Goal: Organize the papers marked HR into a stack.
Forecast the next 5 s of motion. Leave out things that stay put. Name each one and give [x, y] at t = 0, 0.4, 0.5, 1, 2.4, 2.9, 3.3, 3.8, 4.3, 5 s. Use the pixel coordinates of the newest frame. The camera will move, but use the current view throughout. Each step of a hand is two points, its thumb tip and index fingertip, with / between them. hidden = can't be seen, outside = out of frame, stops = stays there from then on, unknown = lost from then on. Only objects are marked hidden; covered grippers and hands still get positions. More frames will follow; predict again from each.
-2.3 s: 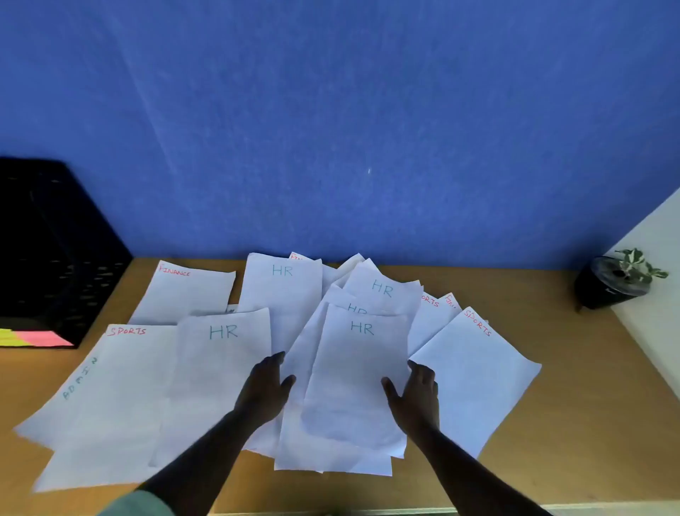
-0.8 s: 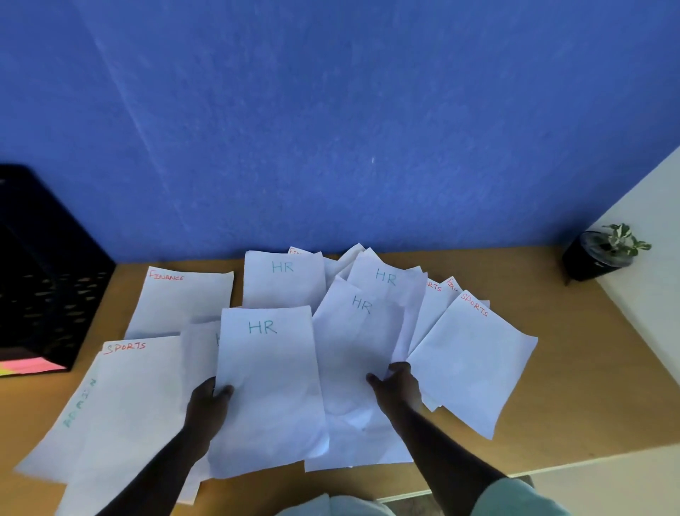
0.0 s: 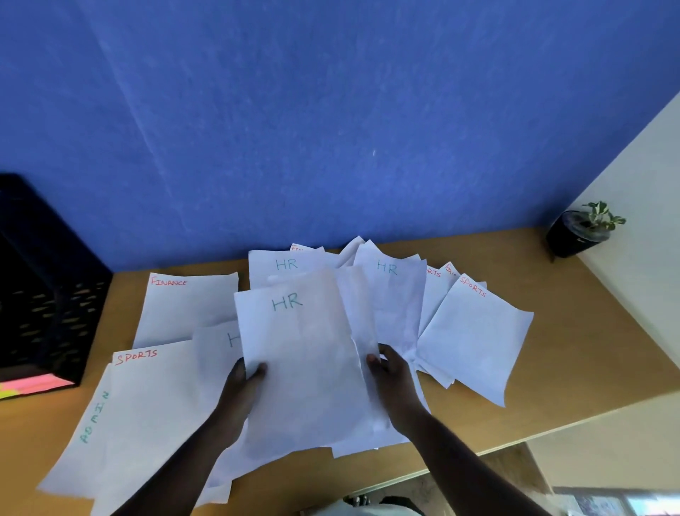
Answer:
white paper marked HR (top sheet of HR stack): [303, 362] [294, 388] [292, 392] [296, 399] [222, 421] [219, 387] [268, 364] [259, 379] [208, 412] [231, 412]
white paper marked HR: [283, 270] [283, 270] [283, 270] [283, 270] [292, 299] [356, 278] [310, 302] [291, 318] hidden hidden
left hand: [265, 368]/[267, 356] [261, 388]/[259, 373] [258, 394]/[255, 383] [254, 408]/[257, 404] [167, 435]/[169, 423] [184, 395]/[188, 383] [229, 370]/[236, 358] [212, 394]/[213, 383] [164, 430]/[164, 418] [183, 426]/[189, 412]
right hand: [369, 359]/[360, 353] [397, 341]/[403, 343] [408, 340]/[426, 346] [423, 339]/[419, 339] [327, 339]/[336, 343] [395, 332]/[392, 327] [357, 368]/[346, 365] [339, 389]/[327, 383] [312, 378]/[323, 374] [298, 398]/[307, 401]

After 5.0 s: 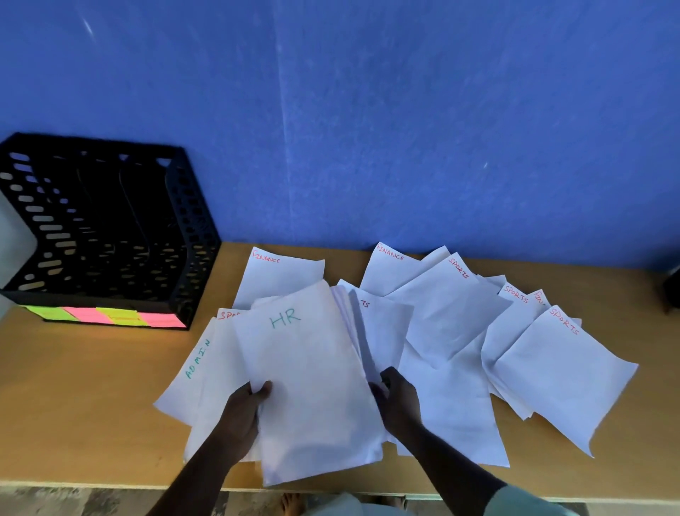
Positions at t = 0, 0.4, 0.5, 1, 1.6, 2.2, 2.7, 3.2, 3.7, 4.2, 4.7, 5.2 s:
white paper marked HR (top sheet of HR stack): [310, 383] [343, 359] [355, 366] [380, 334] [417, 313] [412, 329] [421, 331] [400, 285] [382, 320] [377, 313] [369, 305] [367, 336]
left hand: [271, 384]/[276, 374] [308, 353]/[299, 340] [318, 352]/[312, 336] [344, 312]/[339, 293] [352, 300]/[368, 300] [378, 305]/[374, 290] [368, 316]/[372, 314] [354, 296]/[347, 286] [340, 318]/[329, 301] [327, 312]/[321, 309] [335, 313]/[309, 303] [316, 341]/[303, 326]
right hand: [371, 387]/[380, 392] [397, 371]/[384, 361] [414, 360]/[387, 357] [423, 330]/[420, 321] [447, 327]/[442, 310] [444, 333]/[437, 320] [452, 333]/[446, 320] [440, 296]/[438, 294] [410, 323]/[410, 330] [430, 333]/[421, 321] [431, 350]/[427, 328] [412, 355]/[418, 343]

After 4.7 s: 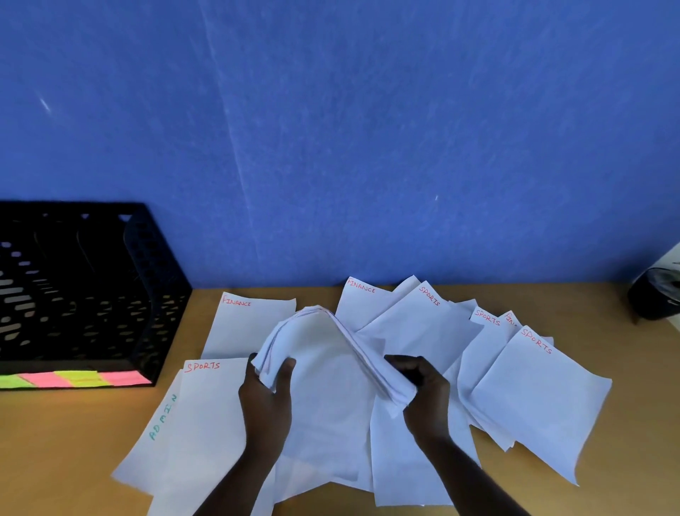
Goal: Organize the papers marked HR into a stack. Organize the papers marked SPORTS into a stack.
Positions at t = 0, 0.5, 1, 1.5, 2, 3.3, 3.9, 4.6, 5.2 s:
white paper marked HR (top sheet of HR stack): [329, 346] [332, 377] [336, 382] [334, 371] [324, 386] [334, 365] [278, 403] outside outside
left hand: [292, 359]/[267, 350] [279, 388]/[265, 373] [276, 383]/[263, 369] [277, 372]/[271, 364] [276, 393]/[258, 400] [294, 392]/[292, 382] [209, 397]/[215, 396] outside outside
right hand: [397, 387]/[390, 364] [379, 393]/[384, 380] [380, 396]/[390, 383] [386, 381]/[393, 377] [359, 392]/[363, 384] [359, 384]/[363, 367] [303, 420]/[302, 407] [45, 486]/[55, 490] outside

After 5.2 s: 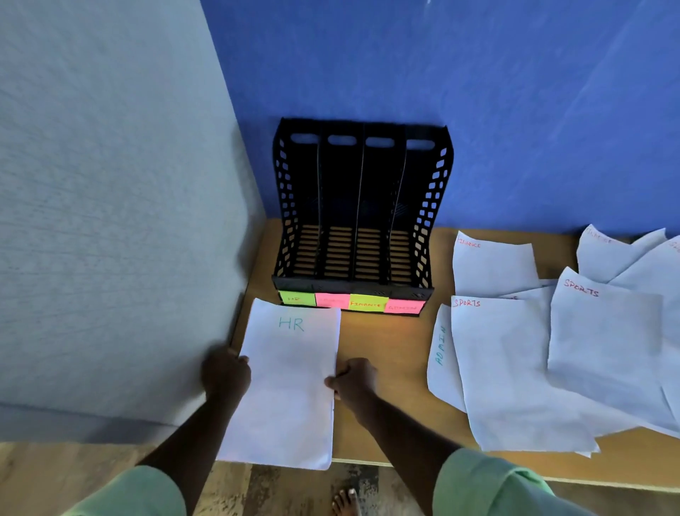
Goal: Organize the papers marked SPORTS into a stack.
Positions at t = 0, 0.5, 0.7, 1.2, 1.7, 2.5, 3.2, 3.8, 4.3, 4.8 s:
white paper marked HR (top sheet of HR stack): [285, 383] outside stops
white paper marked SPORTS: [508, 375] [508, 375] [508, 375] [508, 375] [534, 381] [523, 350] [593, 350] [636, 381] [629, 400] [621, 420]
white paper marked SPORTS: [608, 343] [608, 343] [608, 343] [608, 343] [619, 343] [619, 362] hidden hidden hidden hidden
white paper marked SPORTS: [657, 271] [657, 271] [657, 271] [657, 271] [657, 271] [657, 271] [660, 296] [590, 317] [549, 361] [533, 349]
left hand: [243, 359]/[237, 367] [273, 378]/[245, 358] [317, 375]/[302, 352] [450, 377]/[445, 372] [492, 373]/[475, 380] [495, 349]/[488, 344] [552, 351]/[541, 328] [597, 344]/[582, 338] [586, 362]/[571, 346] [571, 354]/[561, 341]
right hand: [323, 389]/[340, 385] [347, 373]/[351, 381] [409, 364]/[404, 368] [556, 394]/[564, 365] [613, 385]/[595, 368] [545, 412]/[524, 385] outside outside outside outside

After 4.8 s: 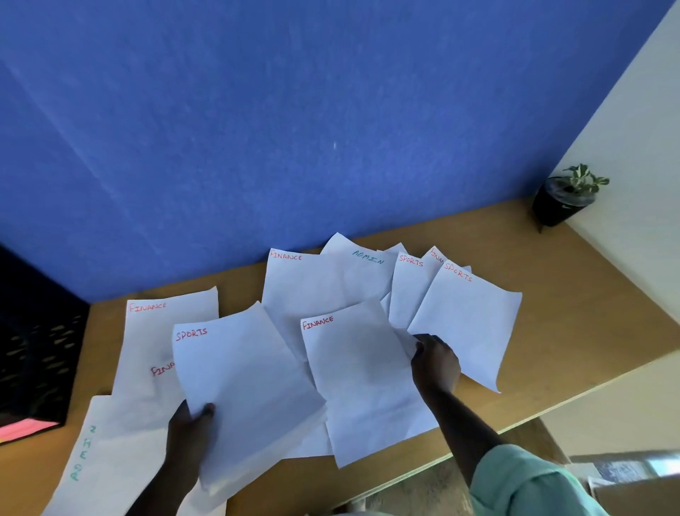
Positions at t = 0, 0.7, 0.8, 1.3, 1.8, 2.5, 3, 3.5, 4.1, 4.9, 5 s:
white paper marked SPORTS: [246, 392] [238, 397] [227, 407] [198, 395] [191, 381] hidden hidden hidden hidden hidden hidden
bunch of white papers marked SPORTS: [463, 319] [320, 334] [310, 357] [268, 388] [260, 402] [242, 309] [251, 347] [249, 352] [235, 338] [238, 361] [236, 356]
left hand: [211, 411]/[209, 396] [210, 413]/[211, 399] [201, 418]/[202, 402] [221, 426]/[209, 405] [200, 420]/[207, 408] [191, 340]/[165, 316] [196, 355]/[165, 340] [176, 365]/[166, 355] [176, 370]/[147, 362] [154, 357]/[147, 345] [151, 351]/[143, 340]
right hand: [427, 353]/[414, 343] [313, 401]/[302, 407] [296, 417]/[289, 421] [228, 466]/[247, 459] [283, 386]/[307, 367] [264, 336]/[280, 309] [269, 345]/[273, 346] [297, 355]/[299, 344] [286, 362]/[292, 344] [298, 338]/[318, 306] [306, 335]/[346, 304]

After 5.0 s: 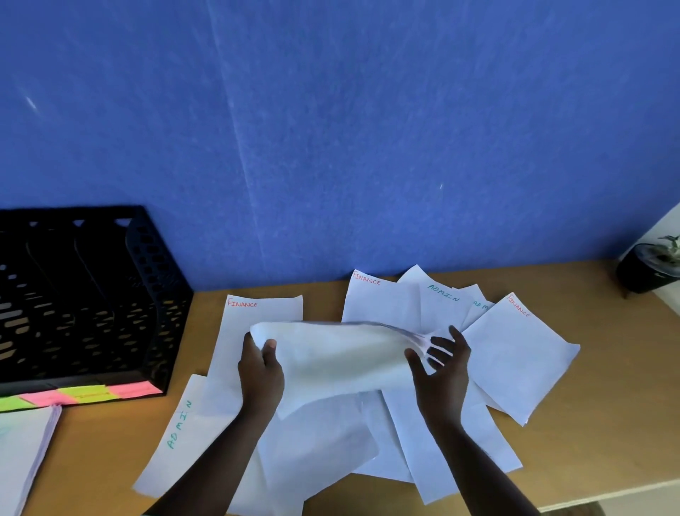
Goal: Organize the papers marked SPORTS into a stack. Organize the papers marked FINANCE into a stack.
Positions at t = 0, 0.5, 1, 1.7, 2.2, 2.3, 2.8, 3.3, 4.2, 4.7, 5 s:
bunch of white papers marked SPORTS: [338, 360] [358, 347] [353, 343] [341, 361] [208, 463] [173, 481] [89, 504] [81, 500] stops
white paper marked ADMIN: [193, 445] [193, 445] [193, 445] [193, 445] [193, 445] [193, 445] [193, 445] [193, 445] [277, 449] [327, 449] [312, 438]
white paper marked FINANCE: [244, 325] [244, 325] [244, 325] [244, 325] [244, 325] [244, 325] [244, 325] [244, 325] [306, 324] [324, 328] [324, 328]
white paper marked FINANCE: [317, 438] [317, 438] [317, 438] [317, 438] [317, 438] [317, 438] [317, 438] [317, 438] [363, 395] [370, 383] [395, 381]
left hand: [269, 340]/[261, 329] [288, 367]/[272, 352] [309, 343]/[309, 325] [286, 366]/[290, 356] [128, 474]/[139, 465] [87, 493]/[100, 485] outside outside/[42, 505] [240, 481]/[237, 477] [304, 443]/[298, 444] [268, 436]/[269, 440]
right hand: [406, 352]/[447, 331] [386, 364]/[387, 357] [385, 349]/[383, 344] [377, 372]/[373, 370] [251, 455]/[245, 460] [214, 478]/[214, 486] [136, 508]/[149, 504] [133, 481]/[153, 471] [278, 436]/[293, 408] [361, 444]/[376, 395] [396, 424]/[406, 391]

